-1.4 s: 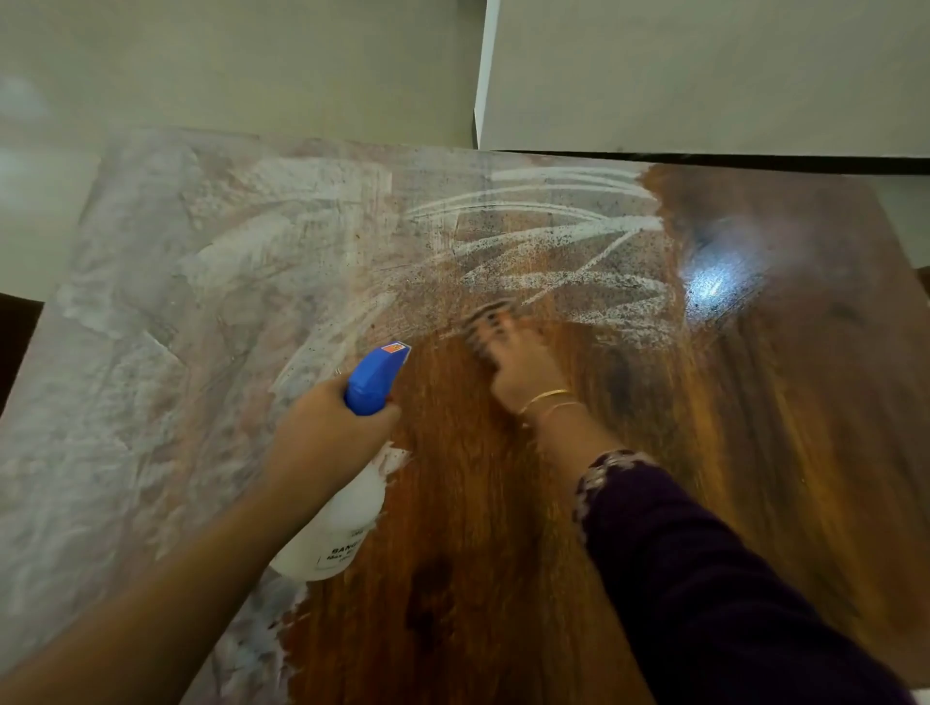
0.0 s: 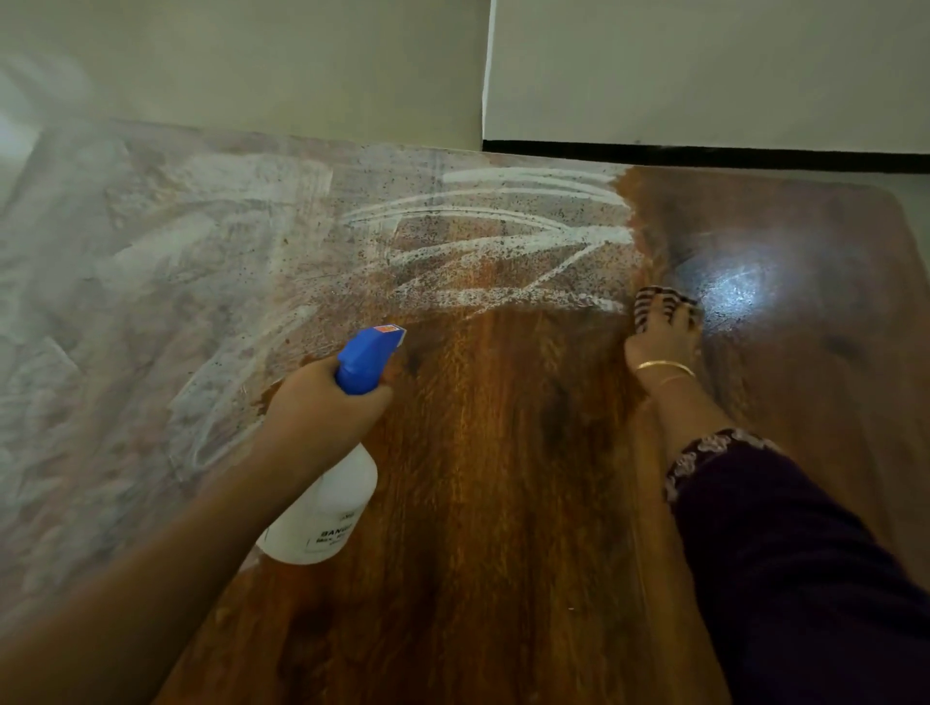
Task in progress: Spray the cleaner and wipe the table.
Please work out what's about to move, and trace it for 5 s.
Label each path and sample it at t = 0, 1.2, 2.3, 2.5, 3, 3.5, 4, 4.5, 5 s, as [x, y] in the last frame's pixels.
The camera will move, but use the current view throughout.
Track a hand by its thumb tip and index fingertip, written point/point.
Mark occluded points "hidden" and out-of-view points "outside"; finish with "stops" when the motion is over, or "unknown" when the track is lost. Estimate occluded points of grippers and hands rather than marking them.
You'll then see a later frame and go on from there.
white spray bottle with blue nozzle: [334, 459] [316, 424] [457, 269] [460, 266] [475, 256] [495, 219] [471, 218] [418, 211] [391, 246]
checkered cleaning cloth: [667, 313] [612, 252] [634, 228] [607, 223] [639, 203] [646, 187] [630, 169] [473, 184] [465, 194]
left hand: [385, 382]/[364, 397] [353, 351]/[333, 367] [512, 217]/[493, 217] [515, 215]/[498, 216] [532, 199]/[517, 202] [550, 171]/[539, 177] [520, 163]/[508, 169] [466, 152]/[452, 156] [443, 185]/[422, 197]
right hand: [638, 344]/[659, 302] [604, 287]/[605, 243] [619, 251]/[630, 210] [592, 252]/[598, 207] [621, 230]/[630, 187] [629, 205]/[644, 170] [624, 188]/[624, 152] [480, 203]/[465, 162] [469, 214]/[462, 172]

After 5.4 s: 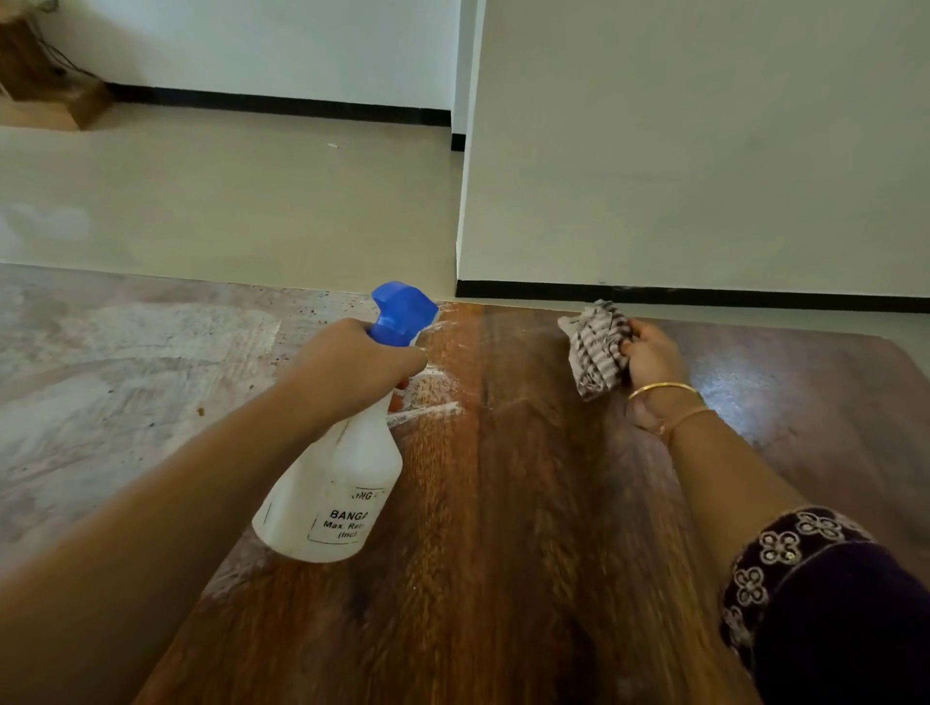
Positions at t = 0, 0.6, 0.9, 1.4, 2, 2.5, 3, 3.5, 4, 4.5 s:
white spray bottle with blue nozzle: [353, 438] [359, 444] [337, 451] [341, 463] [351, 469] [359, 478] [297, 465] [264, 457] [185, 474] [237, 429]
checkered cleaning cloth: [597, 347] [564, 347] [481, 390] [492, 403] [603, 292] [583, 379] [448, 348] [600, 341] [501, 360] [515, 362]
left hand: [418, 364]/[404, 368] [420, 372]/[409, 377] [406, 376]/[391, 381] [408, 388]/[398, 392] [423, 386]/[412, 392] [428, 395]/[419, 406] [367, 382]/[356, 391] [355, 381]/[349, 383] [286, 390]/[277, 396] [316, 343]/[295, 356]
right hand: [617, 340]/[600, 327] [554, 373]/[578, 329] [481, 410]/[506, 354] [540, 394]/[542, 399] [636, 315]/[630, 317] [546, 399]/[572, 353] [412, 367]/[423, 321] [557, 343]/[584, 313] [484, 379]/[494, 334] [494, 377]/[507, 337]

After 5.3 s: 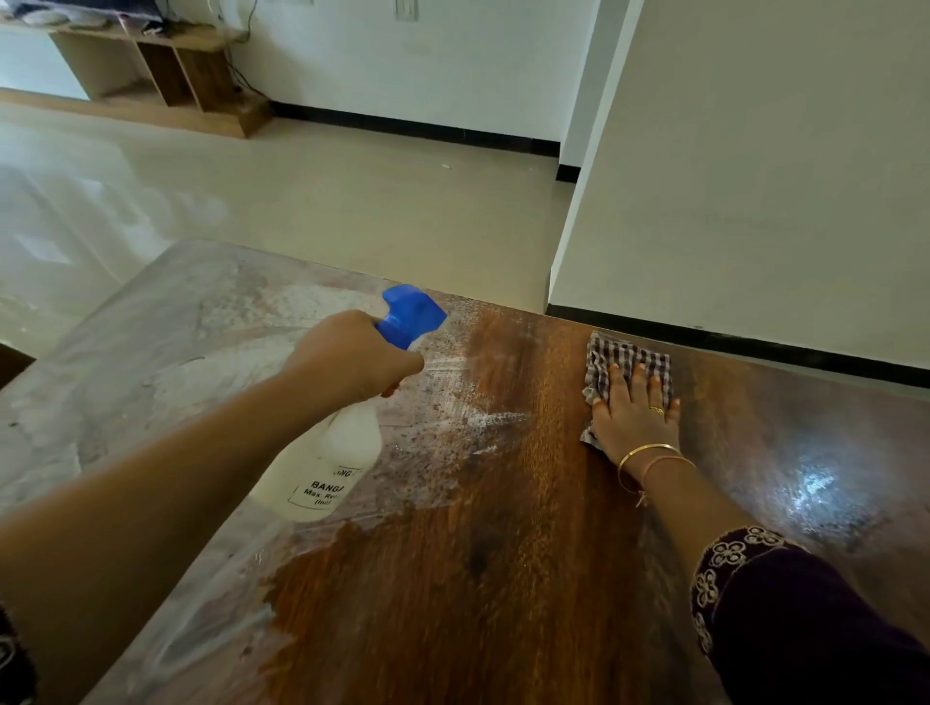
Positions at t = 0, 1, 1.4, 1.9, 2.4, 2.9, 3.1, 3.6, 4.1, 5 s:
white spray bottle with blue nozzle: [346, 416] [190, 472] [99, 472] [158, 421] [270, 370] [289, 347] [239, 335] [158, 360] [116, 369] [73, 361]
checkered cleaning cloth: [628, 385] [502, 407] [422, 457] [374, 405] [502, 343] [513, 319] [393, 318] [447, 312] [368, 317] [313, 288]
left hand: [406, 361]/[391, 377] [294, 408]/[279, 406] [207, 399]/[194, 400] [260, 339]/[250, 355] [347, 316]/[334, 327] [348, 294]/[335, 304] [319, 277]/[308, 281] [237, 296]/[234, 305] [193, 299]/[190, 308] [146, 293]/[128, 297]
right hand: [597, 396]/[617, 363] [467, 426]/[492, 383] [405, 493]/[433, 429] [360, 426]/[376, 375] [472, 352]/[496, 314] [480, 321]/[505, 284] [362, 346]/[376, 295] [412, 315]/[439, 285] [351, 335]/[366, 294] [281, 295]/[297, 264]

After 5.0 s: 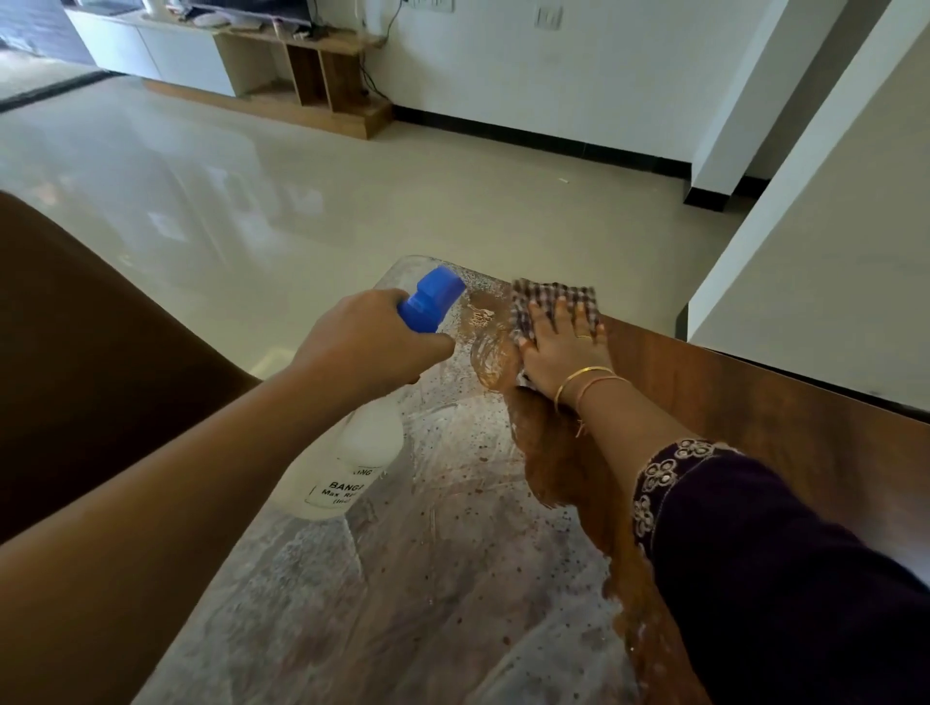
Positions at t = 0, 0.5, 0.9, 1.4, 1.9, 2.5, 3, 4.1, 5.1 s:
white spray bottle with blue nozzle: [363, 410] [275, 473] [260, 560] outside outside hidden hidden hidden hidden
checkered cleaning cloth: [555, 329] [489, 423] [513, 417] [639, 525] [718, 594] outside outside outside outside
left hand: [446, 335]/[424, 338] [377, 376]/[343, 379] [376, 448]/[343, 463] outside outside unknown
right hand: [522, 333]/[534, 296] [510, 465]/[486, 401] [499, 451]/[498, 388] [607, 558]/[622, 489] [663, 616]/[695, 546] outside outside outside outside

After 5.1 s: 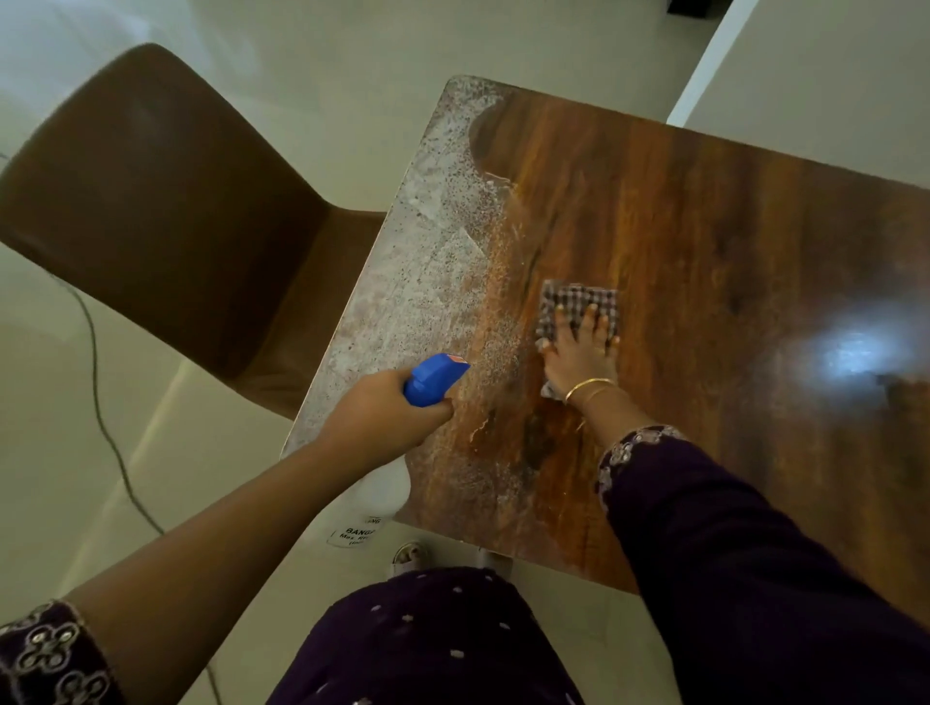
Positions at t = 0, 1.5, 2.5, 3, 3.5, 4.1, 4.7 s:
white spray bottle with blue nozzle: [382, 462] [371, 528] [311, 548] [279, 538] [247, 542] [248, 536] [195, 565]
checkered cleaning cloth: [577, 331] [608, 454] [625, 484] [519, 432] [399, 447] [432, 445] [394, 450]
left hand: [453, 397]/[436, 396] [448, 472]/[422, 483] [387, 488]/[365, 498] [354, 471]/[330, 482] [312, 464]/[288, 480] [315, 455]/[291, 465] [259, 480]/[242, 492]
right hand: [544, 343]/[563, 305] [585, 479]/[598, 435] [585, 497]/[625, 464] [503, 458]/[525, 408] [374, 485]/[393, 434] [411, 495]/[426, 453] [376, 499]/[382, 448]

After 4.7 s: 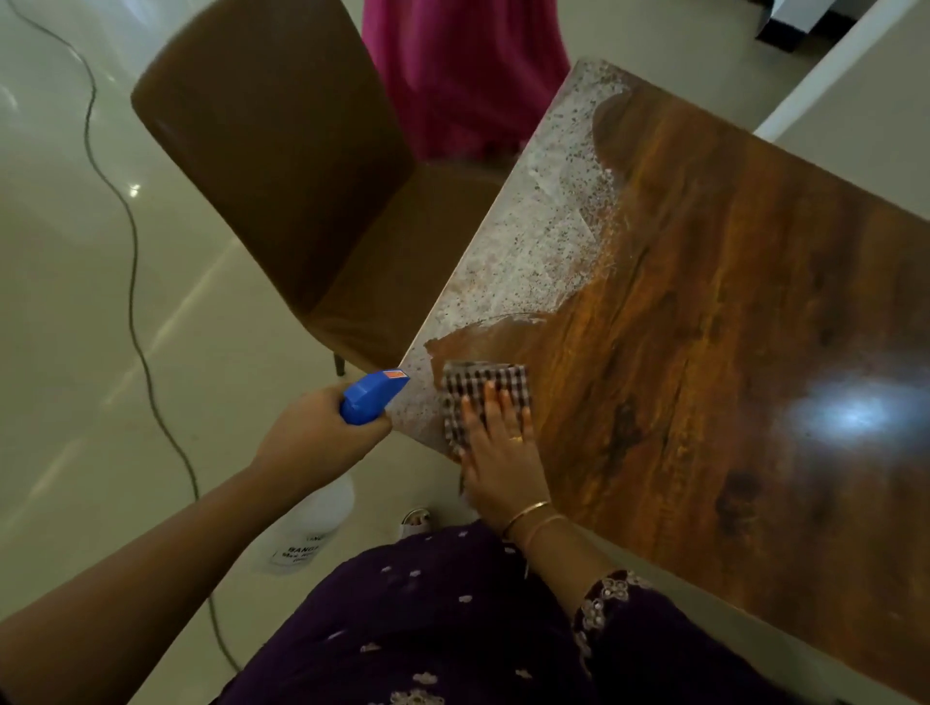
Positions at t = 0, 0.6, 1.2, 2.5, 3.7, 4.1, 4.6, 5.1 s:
white spray bottle with blue nozzle: [325, 480] [318, 457] [370, 413] [421, 269] [424, 170] [427, 176] [425, 159] [431, 168]
checkered cleaning cloth: [487, 411] [471, 331] [477, 303] [498, 256] [610, 235] [523, 250] [635, 186] [540, 196]
left hand: [390, 413]/[372, 421] [367, 387]/[346, 404] [421, 349]/[400, 363] [476, 241]/[463, 236] [492, 168]/[484, 154] [490, 168]/[475, 162] [486, 150]/[474, 141] [489, 157]/[478, 152]
right hand: [467, 455]/[471, 407] [452, 374]/[457, 318] [472, 330]/[471, 296] [487, 287]/[492, 250] [578, 243]/[616, 226] [491, 270]/[517, 245] [605, 185]/[638, 175] [526, 214]/[541, 192]

